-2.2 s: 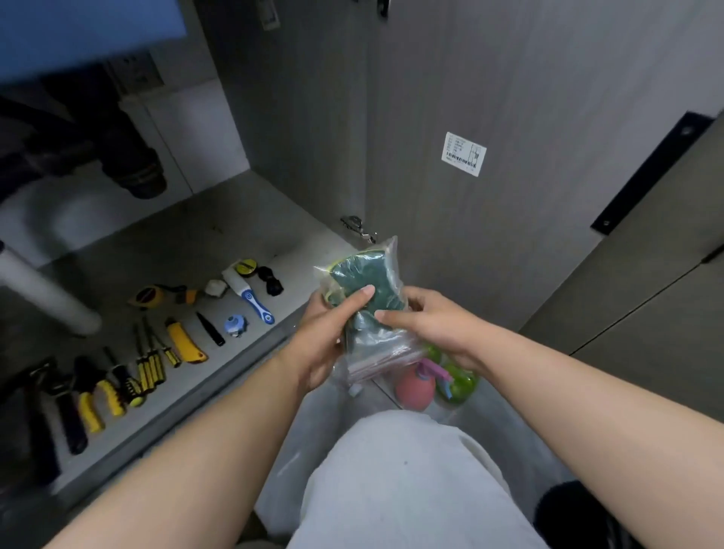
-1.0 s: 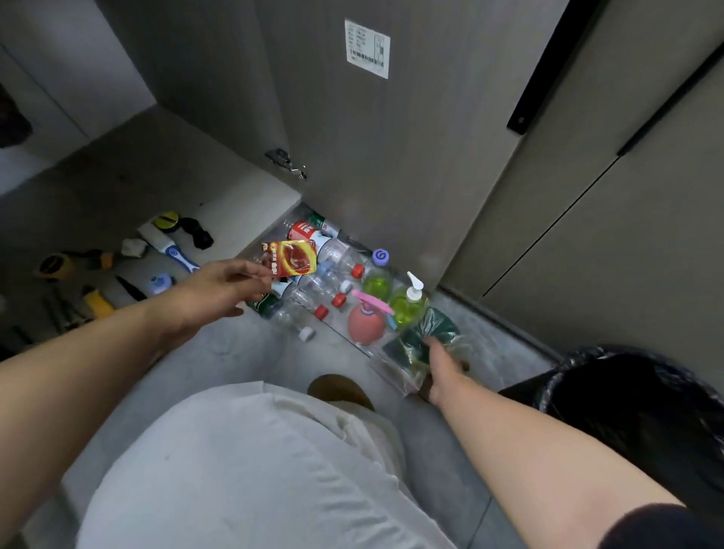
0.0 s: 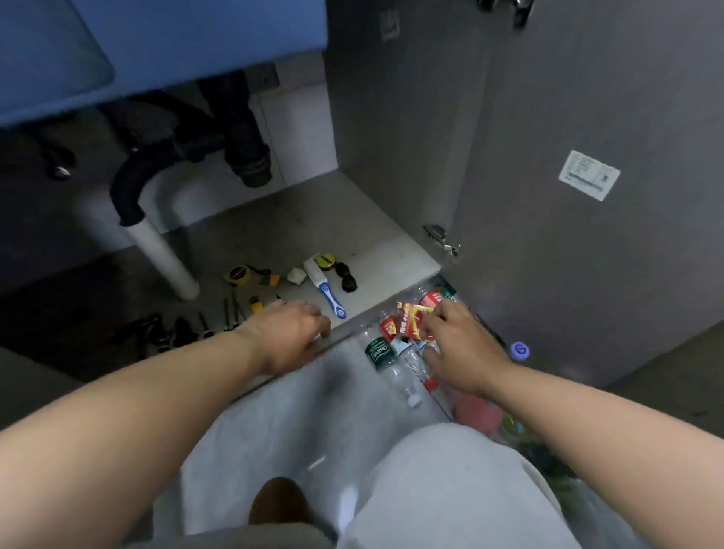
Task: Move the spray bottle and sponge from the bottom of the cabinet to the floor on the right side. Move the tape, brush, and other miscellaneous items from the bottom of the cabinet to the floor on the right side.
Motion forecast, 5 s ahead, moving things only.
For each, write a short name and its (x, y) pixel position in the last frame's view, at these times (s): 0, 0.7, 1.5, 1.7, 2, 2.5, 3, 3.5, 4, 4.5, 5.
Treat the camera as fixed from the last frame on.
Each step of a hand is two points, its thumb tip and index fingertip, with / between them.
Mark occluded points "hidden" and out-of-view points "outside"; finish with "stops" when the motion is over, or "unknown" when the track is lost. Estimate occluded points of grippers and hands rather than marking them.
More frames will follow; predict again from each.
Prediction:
small black bundle: (345, 276) (347, 276) (384, 331) (400, 371) (448, 427) (433, 402) (434, 410) stops
tape roll with yellow label: (325, 260) (325, 260) (358, 285) (372, 294) (387, 355) (395, 395) (451, 433) (451, 443) (447, 437) stops
blue and white brush: (325, 288) (325, 288) (325, 288) (325, 288) (325, 288) (325, 288) (325, 288) (325, 288) (325, 288) (319, 283) (353, 319)
blue round fitting: (313, 314) (313, 314) (313, 314) (313, 314) (313, 314) (313, 314) (313, 314) (313, 314) (313, 314) (315, 313) (322, 337)
left hand: (320, 341)/(329, 331) (316, 286)/(318, 262) (353, 283)/(353, 273) (378, 303)/(377, 283) (390, 369)/(402, 345) (396, 402)/(403, 384) (392, 404)/(399, 390) (374, 405)/(384, 399) (346, 336)/(357, 330) (313, 319)/(316, 306) (323, 352)/(326, 333)
right hand: (428, 346)/(425, 335) (355, 300)/(344, 281) (392, 338)/(385, 335) (410, 383)/(402, 379) (449, 450)/(447, 440) (420, 430)/(422, 389) (455, 447)/(450, 412) (469, 452)/(452, 426) (388, 355)/(377, 331) (327, 310)/(338, 296) (369, 357)/(381, 352)

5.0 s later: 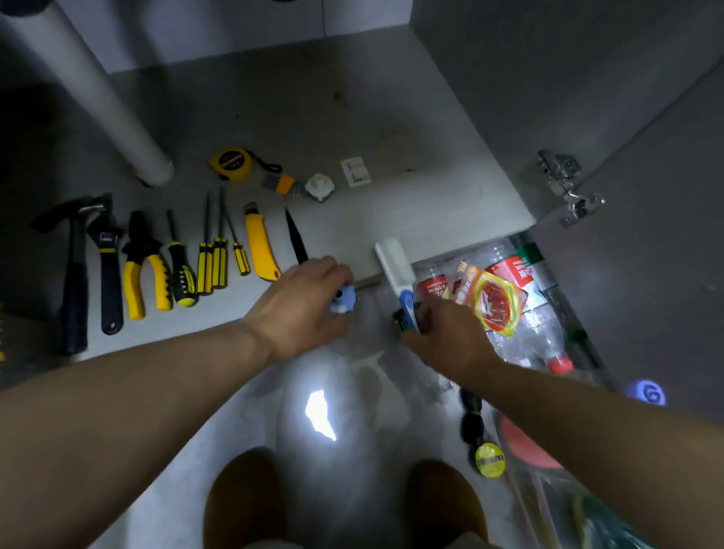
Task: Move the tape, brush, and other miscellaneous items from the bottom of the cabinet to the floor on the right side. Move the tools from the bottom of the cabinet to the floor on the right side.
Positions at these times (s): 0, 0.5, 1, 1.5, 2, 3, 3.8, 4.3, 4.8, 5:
blue and white brush: (403, 289) (371, 330) (375, 341) stops
blue round fitting: (343, 299) (338, 360) (363, 335) (352, 352) (347, 336) (339, 305) stops
white round fitting: (319, 187) (319, 187) (319, 187) (328, 194) (336, 309) (354, 353) (356, 339) stops
left hand: (340, 317)/(348, 289) (342, 371)/(343, 353) (355, 346)/(358, 317) (326, 203)/(335, 179) (344, 325)/(349, 298) (348, 345)/(333, 314) (344, 344)/(346, 312) (200, 355)/(220, 345) (229, 247)/(244, 223) (235, 203)/(248, 159)
right hand: (405, 336)/(424, 336) (375, 365)/(386, 349) (352, 345)/(357, 323) (351, 357)/(352, 341) (350, 331)/(351, 315) (356, 391)/(357, 351) (366, 396)/(360, 373) (329, 329)/(322, 326) (295, 256)/(292, 233) (293, 247)/(294, 230)

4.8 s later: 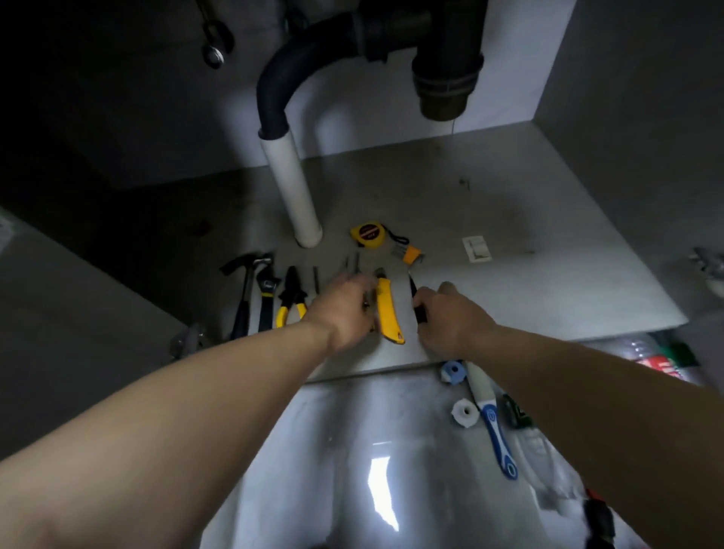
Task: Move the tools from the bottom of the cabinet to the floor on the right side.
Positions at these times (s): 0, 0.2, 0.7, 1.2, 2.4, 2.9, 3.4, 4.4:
black tester pen: (417, 301) (420, 306) (421, 338) (401, 413) (403, 390) stops
yellow tape measure: (369, 233) (369, 233) (373, 244) (387, 296) (342, 388) hidden hidden (343, 396)
yellow utility knife: (387, 308) (387, 308) (387, 308) (387, 308) (387, 308) (382, 295) (405, 323) (299, 424)
hex key set in orange holder: (409, 254) (409, 254) (409, 254) (409, 254) (409, 254) (404, 251) (449, 313) (391, 396)
left hand: (366, 307)/(379, 287) (371, 268)/(386, 232) (371, 257)/(373, 226) (400, 316)/(400, 279) (358, 431)/(377, 413) (404, 331)/(399, 297) (383, 356)/(391, 351) (298, 430)/(300, 412)
right hand: (419, 321)/(416, 299) (415, 312)/(416, 296) (420, 345)/(418, 334) (424, 426)/(410, 404) (422, 337)/(417, 333) (407, 288)/(400, 256) (447, 321)/(453, 310) (407, 404)/(400, 383)

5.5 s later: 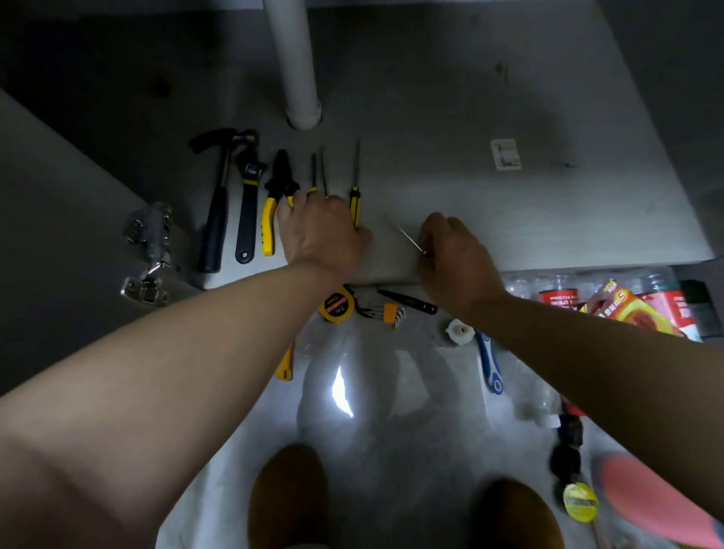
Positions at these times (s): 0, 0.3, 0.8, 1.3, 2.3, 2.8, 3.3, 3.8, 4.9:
small yellow-black screwdriver: (414, 243) (415, 327) (439, 386) (431, 381) stops
yellow-black striped screwdriver: (355, 198) (385, 228) (383, 364) (401, 385) stops
yellow-black striped screwdriver: (324, 175) (324, 175) (324, 175) (324, 175) (364, 247) (384, 397) (369, 380) (358, 384) (358, 384)
screwdriver with thick black-yellow grip: (313, 181) (313, 181) (313, 181) (313, 181) (319, 211) (366, 295) (315, 397) (334, 374) (334, 374)
yellow-handled pliers: (278, 198) (278, 198) (278, 198) (278, 198) (278, 198) (278, 198) (278, 198) (278, 198) (329, 208)
adjustable wrench: (248, 206) (248, 206) (248, 206) (248, 206) (248, 206) (248, 206) (248, 206) (248, 206) (263, 204)
left hand: (359, 220)/(336, 221) (363, 248)/(354, 255) (367, 396)/(354, 396) (377, 408)/(380, 410) (329, 243)/(307, 221) (367, 327)/(360, 307) (322, 421)/(315, 407) (325, 348)/(319, 355) (271, 245)/(252, 220)
right hand: (432, 255)/(427, 243) (427, 346)/(426, 341) (444, 371)/(439, 365) (429, 356)/(432, 360) (381, 265)/(381, 238) (383, 408)/(387, 395) (385, 392)/(385, 370) (379, 361)/(367, 363) (345, 253)/(323, 212)

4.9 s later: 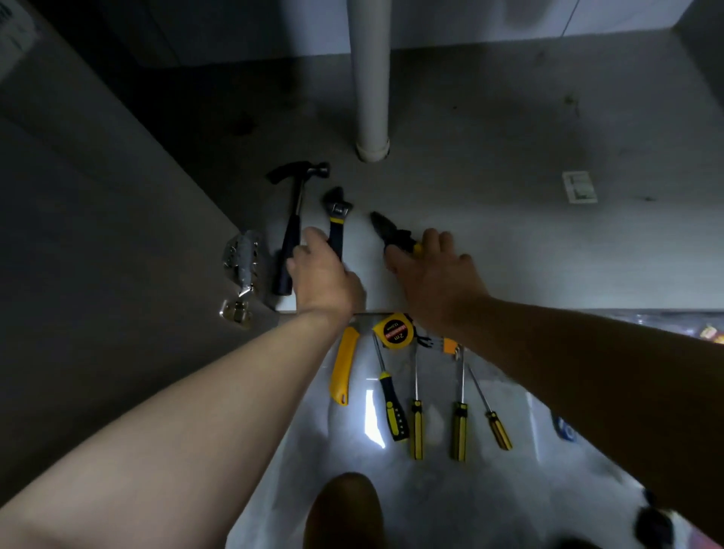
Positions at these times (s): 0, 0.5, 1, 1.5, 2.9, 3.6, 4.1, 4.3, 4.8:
yellow-handled pliers: (403, 239) (532, 406) (522, 415) (523, 405) (522, 416) stops
adjustable wrench: (336, 232) (406, 285) (398, 407) (303, 391) (485, 485) (491, 491) stops
black-handled claw hammer: (293, 224) (293, 224) (293, 224) (293, 224) (293, 224) (312, 223) (411, 390) (360, 406) (341, 385)
left hand: (340, 271)/(324, 247) (380, 309)/(390, 307) (382, 427)/(404, 426) (296, 421)/(311, 409) (365, 336)/(386, 329) (319, 257)/(304, 247) (360, 436)/(386, 423) (322, 457)/(347, 448) (336, 434)/(343, 420)
right hand: (413, 282)/(393, 242) (534, 455)/(531, 388) (533, 458)/(545, 418) (514, 464)/(508, 431) (527, 490)/(519, 469) (501, 386)/(483, 384) (535, 420)/(520, 425) (526, 436)/(512, 441) (523, 441)/(509, 444)

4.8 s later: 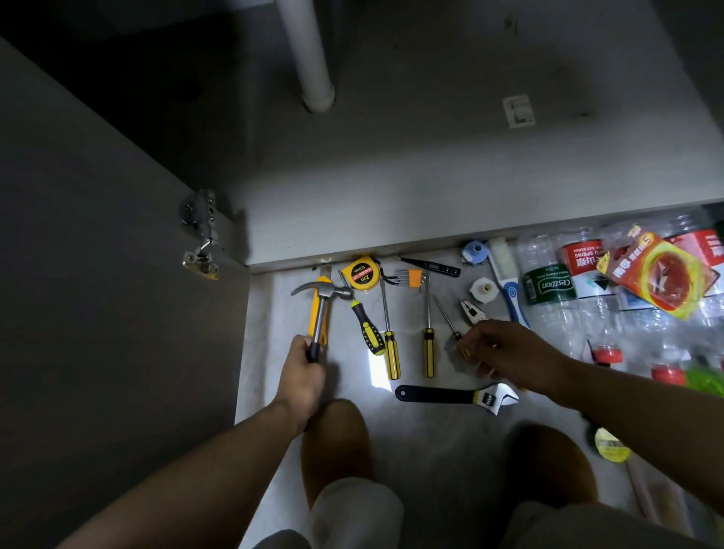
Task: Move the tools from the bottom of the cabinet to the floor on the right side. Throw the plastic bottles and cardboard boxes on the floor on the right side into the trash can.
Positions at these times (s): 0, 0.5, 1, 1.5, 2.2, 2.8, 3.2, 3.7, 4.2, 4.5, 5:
yellow utility knife: (320, 306) (316, 301) (287, 305) (301, 311) (301, 311) (301, 311) (301, 311) (301, 311) (301, 311) hidden hidden
black-handled claw hammer: (319, 326) (333, 322) (325, 334) (325, 334) (325, 334) (325, 334) (325, 334) (325, 334) (325, 334) hidden hidden
red-yellow battery package: (659, 271) (659, 271) (659, 271) (659, 271) (694, 234) (695, 239) (665, 230) (547, 238) outside hidden hidden
clear bottle with red cap and red-white label: (647, 323) (647, 323) (647, 323) (647, 323) (647, 323) (647, 323) (647, 323) (640, 282) outside hidden hidden
left hand: (318, 367)/(324, 355) (325, 335)/(334, 325) (309, 335)/(303, 319) (391, 320)/(400, 302) (577, 301)/(583, 299) (637, 286)/(635, 281) (676, 250)/(654, 261) (580, 235)/(571, 234) outside unknown
right hand: (477, 347)/(466, 351) (476, 352)/(464, 354) (479, 352)/(469, 358) (529, 343)/(521, 345) (696, 275)/(715, 236) (711, 273)/outside (661, 259)/(704, 220) (620, 309)/(677, 283) outside unknown

